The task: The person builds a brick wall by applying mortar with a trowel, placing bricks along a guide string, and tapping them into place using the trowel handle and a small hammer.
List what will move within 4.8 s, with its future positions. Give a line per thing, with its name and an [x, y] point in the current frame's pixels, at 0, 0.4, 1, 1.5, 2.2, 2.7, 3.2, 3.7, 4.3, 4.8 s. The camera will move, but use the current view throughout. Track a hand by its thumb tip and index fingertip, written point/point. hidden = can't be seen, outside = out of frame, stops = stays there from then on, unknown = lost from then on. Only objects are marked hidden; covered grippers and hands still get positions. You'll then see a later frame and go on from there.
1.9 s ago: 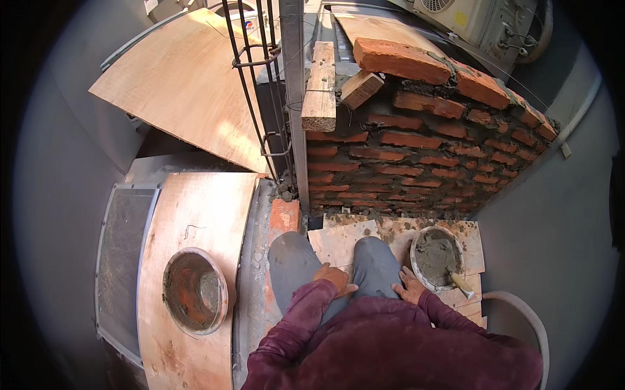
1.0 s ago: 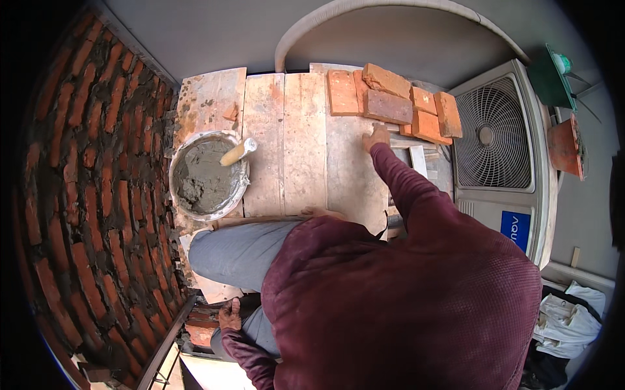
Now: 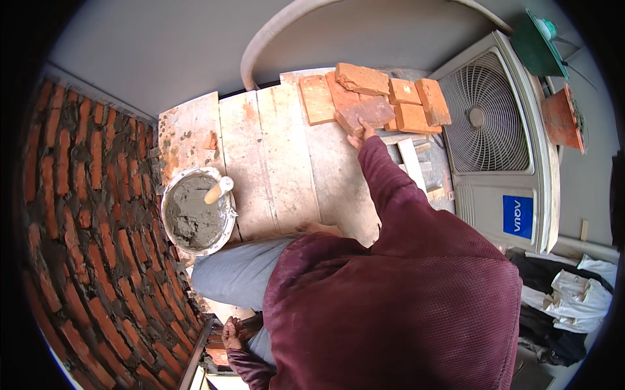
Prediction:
purplish-red brick: [365, 115] [260, 169] [220, 376] [240, 383] [243, 369] [257, 357] [245, 357] [245, 366] [211, 306] [214, 306]
small hatchet-style hammer: hidden hidden hidden hidden hidden hidden hidden hidden [197, 355] [206, 323]
left hand: [228, 323]/[230, 318] [218, 326]/[209, 310] [250, 379]/[234, 374] outside/[253, 388] [259, 375]/[251, 366] [269, 366]/[272, 360] [256, 368]/[264, 361] [248, 379]/[250, 372] [212, 317]/[216, 308] [215, 318]/[217, 309]
right hand: [360, 117]/[359, 126] [289, 185]/[278, 178] [239, 343]/[231, 332] [176, 245]/[168, 233] unknown

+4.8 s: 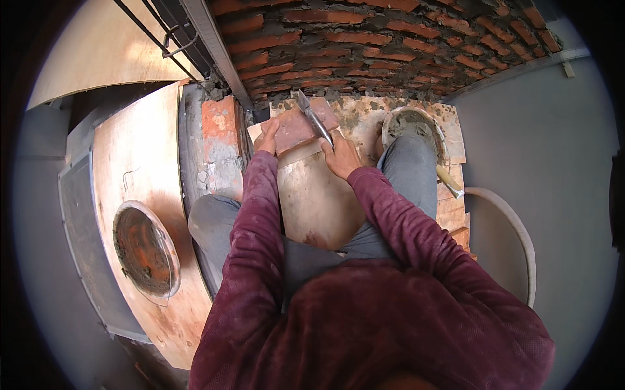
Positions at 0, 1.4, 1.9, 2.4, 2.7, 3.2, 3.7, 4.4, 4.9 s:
purplish-red brick: [298, 127] [277, 124] [287, 113] hidden hidden hidden hidden hidden hidden
small hatchet-style hammer: [318, 124] [323, 149] [325, 179] stops
left hand: [275, 121]/[275, 123] [256, 122]/[264, 118] [296, 123]/[270, 118] [284, 58]/[251, 14] outside unknown
right hand: [324, 141]/[332, 137] [313, 155]/[317, 161] [308, 119]/[319, 116] unknown

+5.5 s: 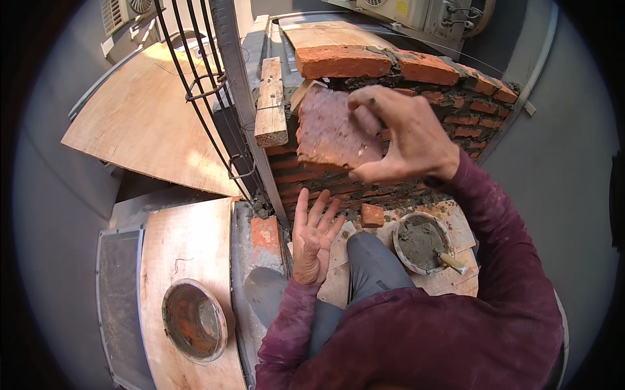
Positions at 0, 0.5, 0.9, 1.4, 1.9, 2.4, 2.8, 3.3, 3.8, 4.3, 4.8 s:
purplish-red brick: [338, 130] [297, 256] [312, 251] [311, 253] [312, 252] [307, 255] [305, 255] [335, 260] [395, 285] [221, 303] [237, 376]
wooden-handled trowel: [443, 257] [443, 257] [446, 255] [419, 230] [437, 228] [438, 255] [429, 253] [425, 260] [470, 222] outside [279, 38]
left hand: [312, 240]/[307, 192] [299, 258]/[289, 254] [313, 252]/[303, 248] [314, 253]/[304, 248] [311, 252]/[307, 250] [307, 256]/[300, 253] [305, 256]/[299, 253] [330, 260]/[332, 258] [396, 288]/[386, 285] [212, 304]/[222, 303] [234, 382]/[239, 376]
right hand: [361, 167]/[360, 106] [444, 223]/[449, 216] [446, 268]/[453, 261] [426, 230]/[430, 228] [450, 242]/[450, 240] [444, 263]/[446, 261] [431, 261]/[434, 267] [432, 271]/[431, 273] [506, 242]/[498, 239] [438, 1]/[420, 8] [332, 28]/[315, 35]

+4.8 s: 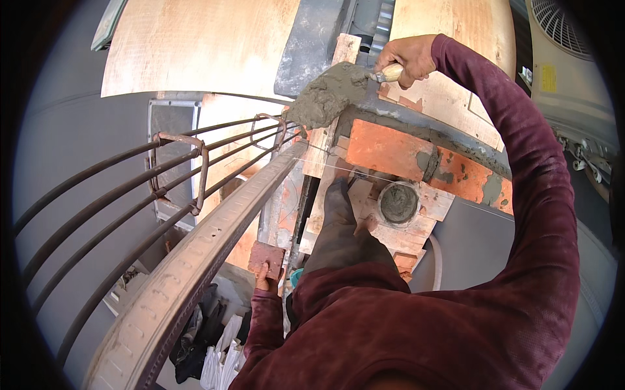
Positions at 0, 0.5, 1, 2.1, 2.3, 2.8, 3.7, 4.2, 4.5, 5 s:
purplish-red brick: [266, 259] [281, 258] [282, 249] [278, 242] [295, 230] [348, 198] [357, 187] stops
wooden-handled trowel: [337, 88] [336, 91] [339, 103] [341, 90] [450, 153] [418, 221] [391, 203] [414, 245] [445, 236] [352, 91]
left hand: [265, 264]/[266, 257] [280, 263]/[280, 256] [279, 252]/[278, 244] [279, 247]/[277, 237] [293, 235]/[290, 226] [344, 199]/[338, 190] [346, 193]/[343, 181] [287, 198]/[289, 195] [265, 167]/[273, 155] [279, 136]/[289, 129]
right hand: [408, 85]/[385, 81] [393, 91]/[383, 84] [377, 91]/[373, 84] [407, 96]/[395, 88] [502, 216]/[498, 190] [421, 240]/[422, 236] [385, 220]/[387, 217] [426, 275]/[425, 267] [481, 277]/[474, 263] [422, 98]/[406, 94]

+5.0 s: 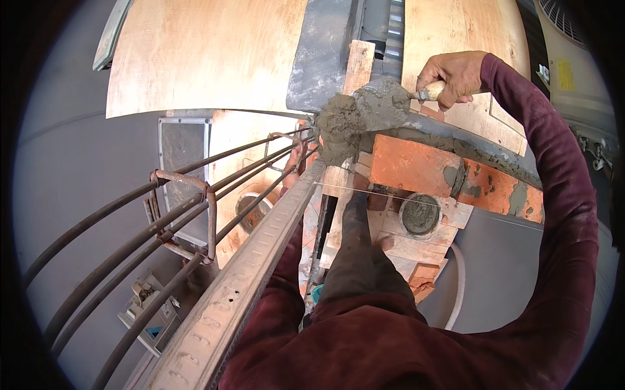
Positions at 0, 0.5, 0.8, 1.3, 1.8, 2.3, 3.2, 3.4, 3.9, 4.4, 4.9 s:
wooden-handled trowel: [373, 105] [324, 122] [326, 125] [323, 128] [324, 121] [327, 113] [509, 192] [467, 252] [424, 224] [411, 221] [424, 225]
left hand: [296, 154]/[305, 146] [285, 146]/[308, 138] [298, 146]/[313, 136] [289, 137]/[316, 135] [292, 132]/[318, 132] [290, 137]/[316, 134] [301, 218]/[308, 211] [353, 282]/[344, 262] [343, 286]/[341, 269] [341, 286]/[341, 271] [347, 285]/[345, 269]
right hand: [449, 110]/[431, 105] [365, 104]/[363, 103] [370, 114]/[359, 110] [369, 102]/[353, 96] [365, 103]/[363, 97] [380, 96]/[366, 89] [537, 261]/[546, 238] [477, 279]/[482, 271] [427, 237]/[428, 237] [411, 236]/[413, 232] [424, 248]/[427, 238]

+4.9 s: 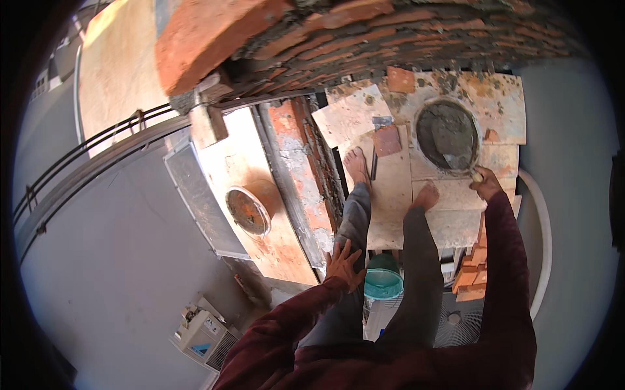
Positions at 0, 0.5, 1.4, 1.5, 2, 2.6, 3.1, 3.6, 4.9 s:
wooden-handled trowel: [457, 151] [393, 150] [157, 78] [153, 74] [154, 67] [142, 68] [140, 63] [85, 51] [441, 145]
left hand: [365, 273]/[359, 251] [336, 222]/[326, 208] [300, 260]/[299, 252] [297, 251]/[296, 243] [285, 238]/[286, 230] [282, 238]/[285, 229] [281, 239]/[285, 230] [290, 235]/[295, 223] [355, 276]/[352, 259]

